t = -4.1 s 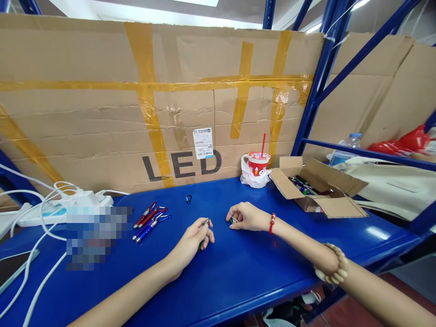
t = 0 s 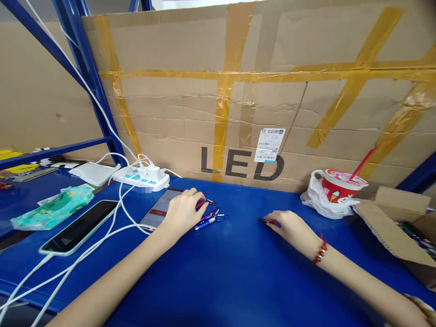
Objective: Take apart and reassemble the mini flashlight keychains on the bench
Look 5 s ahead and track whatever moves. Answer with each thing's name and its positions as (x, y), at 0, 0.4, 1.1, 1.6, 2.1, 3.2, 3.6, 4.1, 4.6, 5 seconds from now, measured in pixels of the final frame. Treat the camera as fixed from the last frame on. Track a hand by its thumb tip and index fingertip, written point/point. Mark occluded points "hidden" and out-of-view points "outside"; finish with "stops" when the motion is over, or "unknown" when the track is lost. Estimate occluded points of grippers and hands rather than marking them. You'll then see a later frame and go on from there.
blue flashlight keychain: (206, 223) (206, 223) (206, 223) (209, 220) (212, 218) (226, 226) (234, 222) (235, 225) stops
black carabiner clip: (264, 220) (286, 222) (341, 228) (332, 228) (336, 231) hidden hidden hidden hidden hidden
left hand: (205, 201)/(202, 203) (195, 203)/(196, 194) (213, 210)/(215, 206) (221, 214)/(221, 215) (210, 220)/(216, 212) (232, 229)/(232, 223) (221, 210)/(225, 212) (226, 215)/(233, 218) (224, 214)/(232, 218) (223, 213)/(230, 217)
right hand: (270, 220)/(263, 221) (381, 212)/(392, 213) (257, 229)/(253, 224) (334, 232)/(330, 228) (341, 231)/(338, 231) (231, 225)/(227, 239) (233, 221)/(226, 229) (229, 227)/(222, 226) stops

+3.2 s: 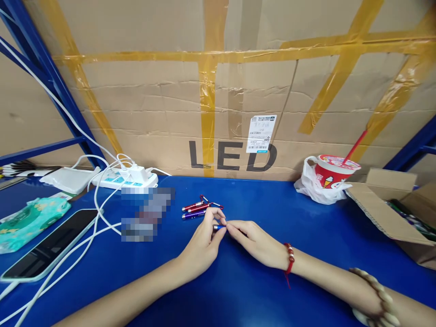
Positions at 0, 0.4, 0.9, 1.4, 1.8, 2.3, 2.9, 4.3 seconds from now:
blue flashlight keychain: (219, 226) (229, 221) (230, 224) (230, 224) (231, 224) (230, 226) (229, 225) (231, 218)
left hand: (226, 228)/(226, 222) (214, 209)/(218, 211) (219, 214)/(227, 216) stops
right hand: (225, 225)/(222, 239) (227, 219)/(221, 228) (224, 227)/(216, 225) (224, 226)/(217, 225) (223, 226)/(218, 227) (222, 229)/(218, 230) (223, 228)/(216, 226) (225, 222)/(219, 219)

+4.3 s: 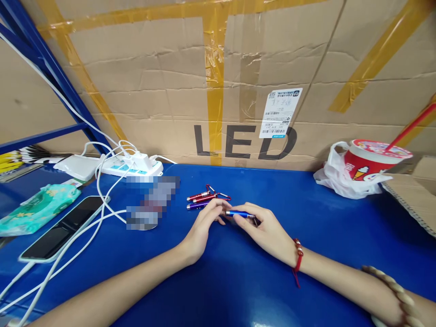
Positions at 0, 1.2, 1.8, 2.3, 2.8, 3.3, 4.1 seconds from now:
blue flashlight keychain: (239, 213) (269, 189) (274, 193) stops
purple flashlight keychain: (198, 205) (214, 209) (228, 223) (232, 218) (240, 216) (239, 221) (240, 220)
left hand: (222, 205)/(231, 209) (216, 211)/(215, 212) (232, 218)/(225, 228) (230, 222)/(229, 221) (231, 211)/(229, 207) (218, 198)/(228, 202) (218, 200)/(229, 205)
right hand: (233, 216)/(225, 212) (265, 193)/(266, 191) (233, 225)/(227, 225) (238, 213)/(233, 218) (234, 220)/(227, 217) (231, 224)/(229, 224) (231, 223)/(232, 226)

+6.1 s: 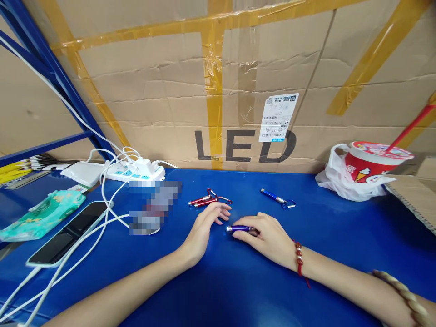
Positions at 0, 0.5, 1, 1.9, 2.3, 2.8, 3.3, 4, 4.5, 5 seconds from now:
purple flashlight keychain: (238, 228) (239, 228) (242, 229) (237, 225) (237, 228) (238, 224) (242, 224) (256, 200) (263, 204) (263, 204)
red flashlight keychain: (205, 203) (205, 203) (205, 203) (205, 203) (205, 203) (205, 203) (205, 203) (211, 201) (225, 226) (240, 224)
purple end cap with carabiner: hidden hidden hidden hidden hidden (260, 230) hidden hidden (283, 206) (283, 206)
left hand: (220, 207)/(231, 210) (221, 208)/(231, 210) (221, 207)/(230, 210) (218, 203)/(231, 205) (225, 225)/(230, 216) (230, 226)/(233, 224) (229, 223)/(238, 211) (208, 205)/(209, 199) (231, 225)/(226, 226) (232, 218)/(230, 227)
right hand: (231, 232)/(230, 234) (232, 232)/(228, 230) (230, 234)/(232, 235) (235, 226)/(228, 221) (236, 234)/(230, 213) (253, 239)/(246, 220) (279, 200)/(268, 204) (262, 206)/(257, 209) (236, 229)/(223, 219) (235, 225)/(225, 225)

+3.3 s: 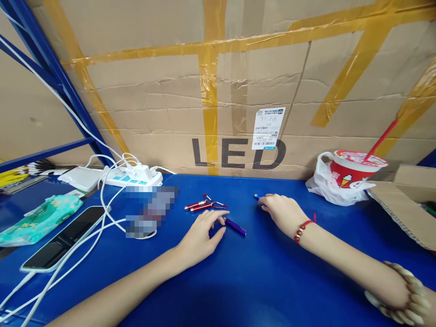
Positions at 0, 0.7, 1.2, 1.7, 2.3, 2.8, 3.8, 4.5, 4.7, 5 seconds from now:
purple flashlight keychain: (234, 226) (248, 204) (254, 208) stops
red flashlight keychain: (202, 207) (206, 206) (219, 229) (232, 226) (237, 222) (233, 222) (234, 227) (233, 226) stops
left hand: (223, 227)/(232, 215) (203, 210)/(204, 203) (225, 228)/(220, 230) (225, 221)/(224, 230) (223, 218)/(229, 219) (222, 217)/(224, 209) (219, 212)/(224, 210) (218, 211)/(224, 211) (214, 209)/(224, 211) (214, 209)/(224, 212)
right hand: (270, 205)/(261, 208) (255, 210)/(250, 213) (229, 232)/(218, 223) (228, 228)/(219, 229) (231, 221)/(224, 227) (230, 224)/(220, 216) (227, 229)/(221, 227) (228, 228)/(220, 226) (228, 227)/(220, 223) (229, 226)/(219, 221)

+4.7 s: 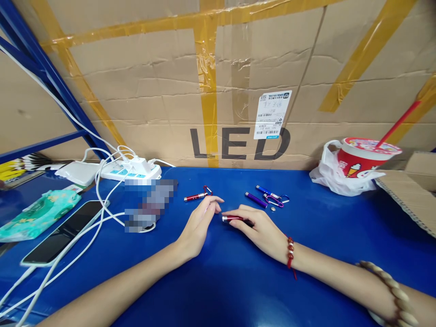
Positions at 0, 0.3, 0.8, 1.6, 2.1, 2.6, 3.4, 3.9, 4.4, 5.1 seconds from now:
red flashlight keychain: (234, 218) (233, 216) (233, 219) (233, 224) (233, 224) (234, 223) (234, 225) (234, 224) (232, 222) (241, 206)
left hand: (214, 202)/(224, 204) (213, 202)/(224, 204) (214, 202)/(224, 205) (214, 202)/(225, 205) (214, 202)/(225, 205) (215, 202)/(224, 205) (215, 203)/(225, 206) (215, 203)/(225, 206) (215, 203)/(224, 205) (196, 202)/(194, 201)
right hand: (229, 219)/(220, 216) (230, 219)/(219, 213) (228, 221)/(220, 218) (227, 228)/(220, 223) (225, 229)/(221, 224) (225, 228)/(222, 226) (224, 231)/(221, 227) (225, 229)/(222, 226) (226, 225)/(221, 225) (244, 205)/(241, 207)

